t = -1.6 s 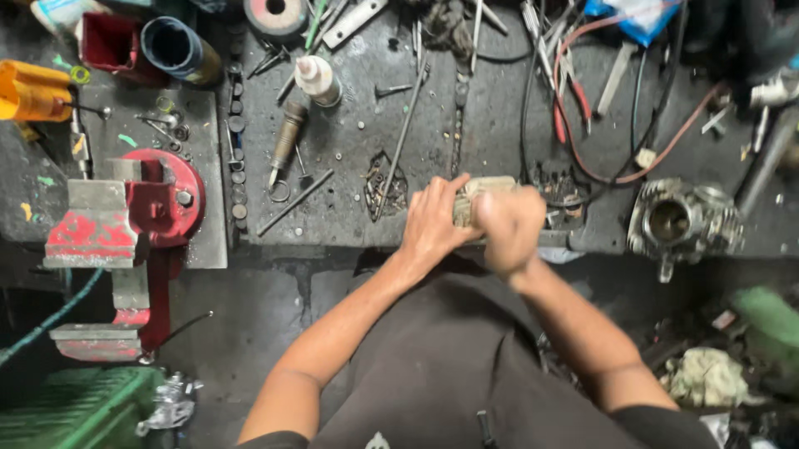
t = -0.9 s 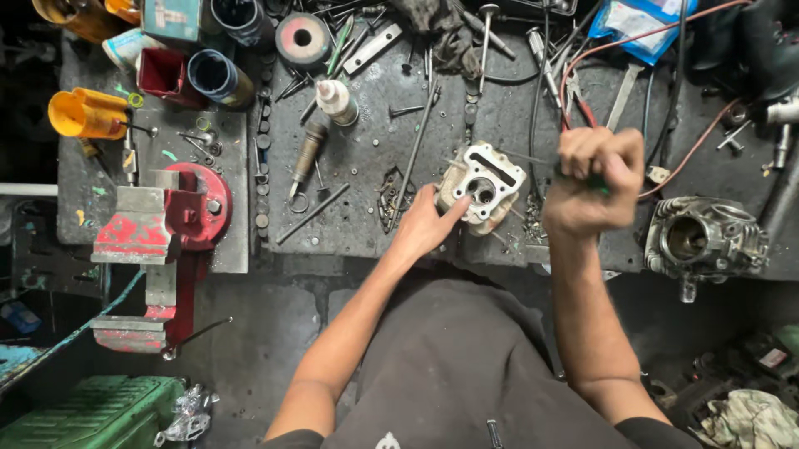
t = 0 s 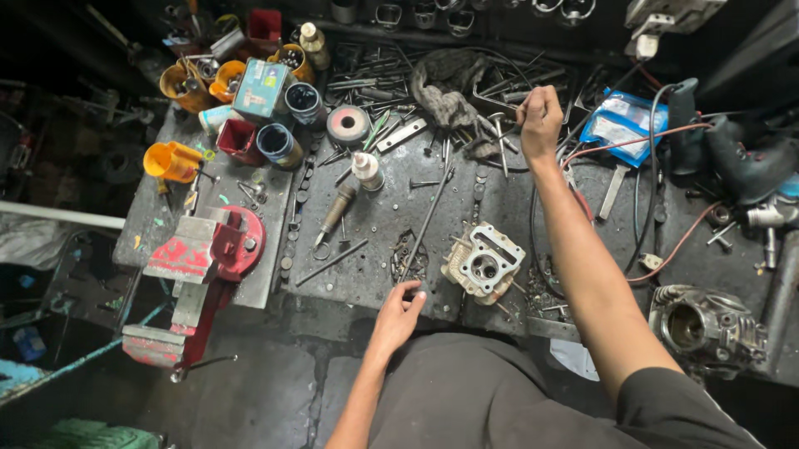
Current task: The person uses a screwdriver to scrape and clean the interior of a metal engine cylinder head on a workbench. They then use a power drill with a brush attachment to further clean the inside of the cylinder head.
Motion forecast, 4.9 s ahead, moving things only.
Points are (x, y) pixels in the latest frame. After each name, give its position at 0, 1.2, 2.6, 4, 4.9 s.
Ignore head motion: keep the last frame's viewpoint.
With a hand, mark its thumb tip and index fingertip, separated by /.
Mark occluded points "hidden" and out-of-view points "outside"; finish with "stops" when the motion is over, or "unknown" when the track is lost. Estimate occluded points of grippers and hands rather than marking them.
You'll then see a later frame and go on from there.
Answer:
small beige-silver cylinder head: (483, 263) (483, 263) (483, 263) (406, 293) (554, 242)
short green-handled screwdriver: (516, 110) (499, 129) (493, 132) stops
left hand: (423, 296)/(416, 283) (407, 280)/(403, 269) (442, 279)/(438, 267) (375, 255)/(440, 262) (466, 249)/(466, 224)
right hand: (536, 62)/(522, 85) (528, 106)/(526, 100) (531, 223)/(543, 203) (515, 303)/(526, 288) (583, 279)/(581, 269)

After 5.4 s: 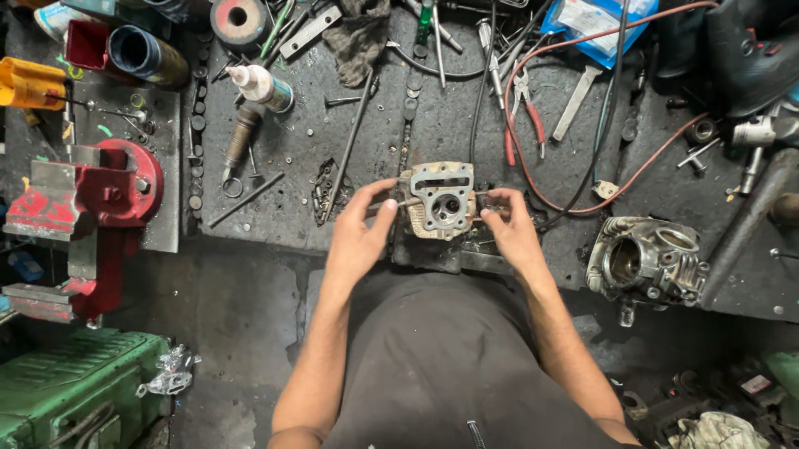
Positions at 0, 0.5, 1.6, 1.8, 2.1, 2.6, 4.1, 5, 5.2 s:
small beige-silver cylinder head: (441, 200) (441, 197) (406, 184) (401, 181) (401, 183) (426, 187) (401, 186) stops
dark grey power drill with red cord: (749, 60) (749, 60) outside outside (797, 127) (764, 223) (609, 186) (472, 109) (473, 114)
left hand: (394, 203)/(392, 181) (409, 191)/(397, 164) (362, 171)/(350, 152) (355, 169)/(346, 155) (368, 158)/(357, 141) (395, 168)/(393, 145) (586, 218)/(609, 151) (450, 121)/(473, 88) (451, 134)/(468, 89)
right hand: (485, 212)/(492, 196) (471, 194)/(479, 183) outside outside outside/(797, 136) (746, 239)/(706, 215) unknown

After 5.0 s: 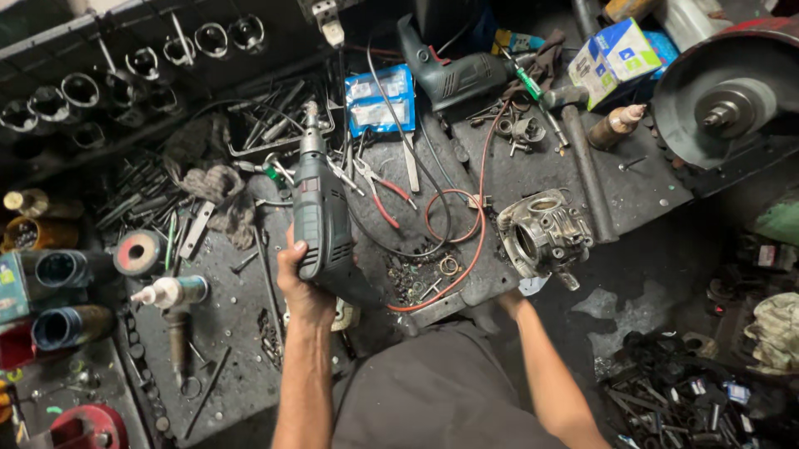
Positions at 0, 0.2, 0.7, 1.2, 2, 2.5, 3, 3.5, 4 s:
small beige-silver cylinder head: (342, 312) (342, 312) (342, 312) (342, 312) (342, 312) (342, 312) (243, 369) (237, 338) (212, 340)
dark grey power drill with red cord: (321, 222) (322, 225) (332, 222) (342, 228) (408, 254) (474, 233) (492, 250) (502, 273) (447, 320)
left hand: (298, 244)/(312, 209) (300, 253)/(308, 212) (311, 244)/(313, 206) (338, 268)/(322, 205) (421, 372)/(332, 252) (273, 313)/(274, 298) (284, 291)/(258, 290) (252, 260)/(276, 248) (224, 283)/(290, 246)
right hand: (475, 269)/(480, 251) (465, 223)/(469, 214) (469, 223)/(465, 219) (485, 251)/(484, 248) (439, 306)/(442, 235) (517, 292)/(491, 275) (533, 314)/(508, 285) (550, 327)/(526, 295) (494, 370)/(466, 301)

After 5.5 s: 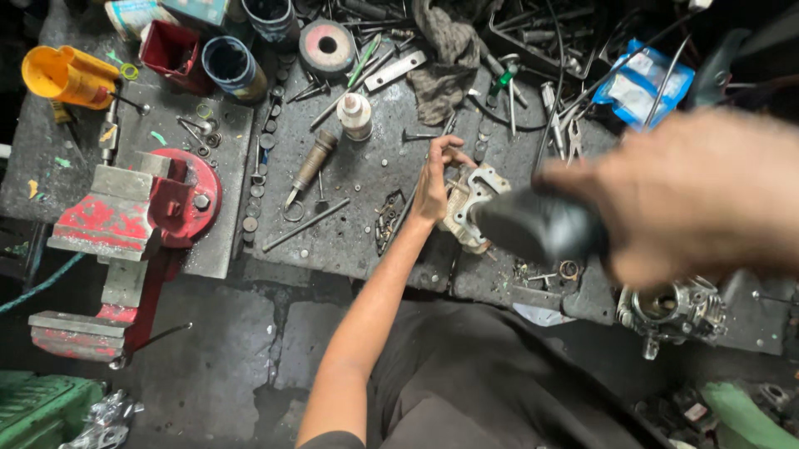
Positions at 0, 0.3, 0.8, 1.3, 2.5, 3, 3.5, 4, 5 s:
dark grey power drill with red cord: (539, 227) (569, 282) (617, 319) (603, 308) (614, 340) (593, 316) (607, 188) (561, 258) (647, 309)
left hand: (434, 151)/(460, 142) (438, 150)/(462, 143) (424, 182)/(434, 174) (431, 194)/(461, 168) (425, 193)/(450, 173) (433, 200)/(460, 169) (437, 199)/(463, 177) (427, 204)/(446, 177) (428, 196)/(441, 169)
right hand: (641, 250)/(568, 190) (635, 347)/(586, 238) (655, 392)/(648, 352) (645, 379)/(643, 301) (637, 414)/(627, 373) (634, 391)/(635, 304) (695, 231)/(641, 169) (628, 288)/(613, 242) (672, 386)/(661, 348)

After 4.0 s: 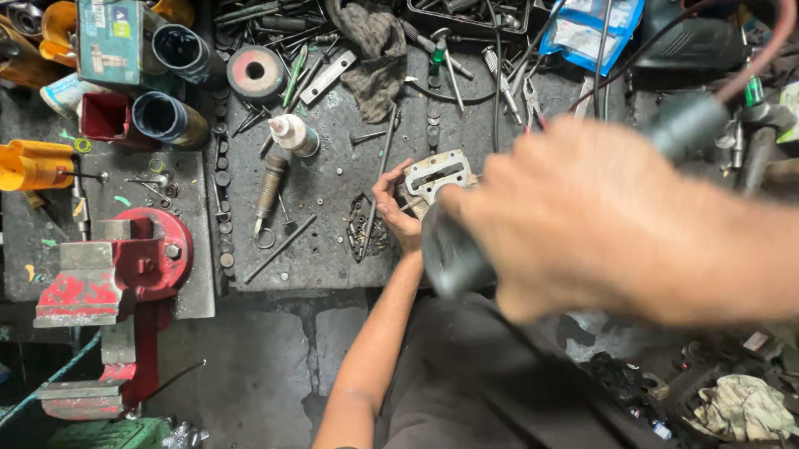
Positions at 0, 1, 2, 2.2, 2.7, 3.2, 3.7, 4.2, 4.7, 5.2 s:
dark grey power drill with red cord: (481, 243) (634, 260) (484, 170) (457, 169) (513, 181) (584, 253) (604, 275) (612, 249) (561, 80) (468, 244)
left hand: (380, 205)/(399, 171) (380, 196)/(393, 164) (384, 198)/(400, 164) (383, 193)/(394, 161) (381, 192)/(391, 157) (391, 183)/(391, 155) (388, 180)/(405, 152) (386, 187)/(417, 154) (392, 179)/(413, 155) (388, 179)/(413, 155)
right hand: (546, 263)/(533, 214) (671, 337)/(657, 299) (581, 177)/(516, 132) (540, 173)/(528, 137) (625, 186)/(539, 140) (628, 318)/(609, 236) (627, 349)/(621, 315) (670, 320)/(663, 259) (616, 162)/(570, 130) (540, 261)/(499, 195)

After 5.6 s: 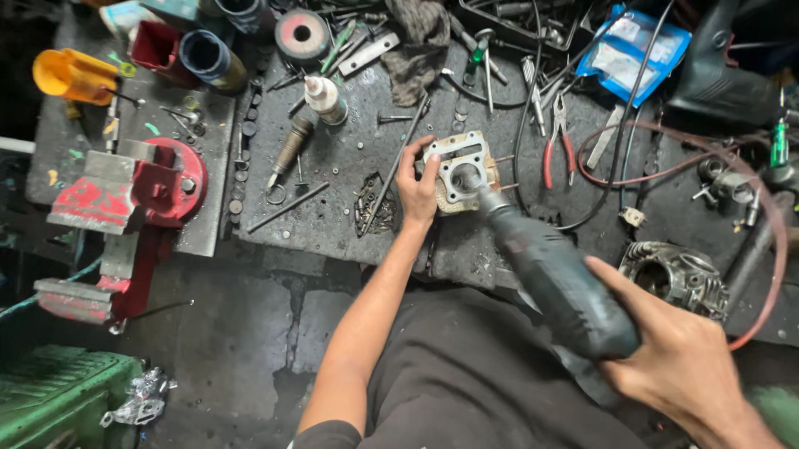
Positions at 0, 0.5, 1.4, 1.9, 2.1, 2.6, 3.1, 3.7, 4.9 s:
small beige-silver cylinder head: (461, 172) (483, 201) (484, 206) (484, 211) (488, 217) (492, 205) stops
dark grey power drill with red cord: (559, 284) (642, 293) (619, 265) (567, 107) (511, 106) (496, 288) (543, 327) (573, 326) (529, 329)
left hand: (433, 156)/(430, 142) (463, 240)/(430, 199) (456, 240)/(464, 161) (455, 239)/(466, 166) (459, 242)/(463, 177) (462, 240)/(464, 175) (474, 240)/(462, 173) (466, 246)/(456, 175) (469, 249)/(462, 175)
right hand: (608, 355)/(601, 262) (641, 366)/(649, 336) (665, 337)/(667, 292) (655, 155)/(639, 133) (583, 145)/(581, 121) (548, 331)/(513, 248) (569, 399)/(586, 318) (582, 397)/(608, 345) (522, 399)/(565, 342)

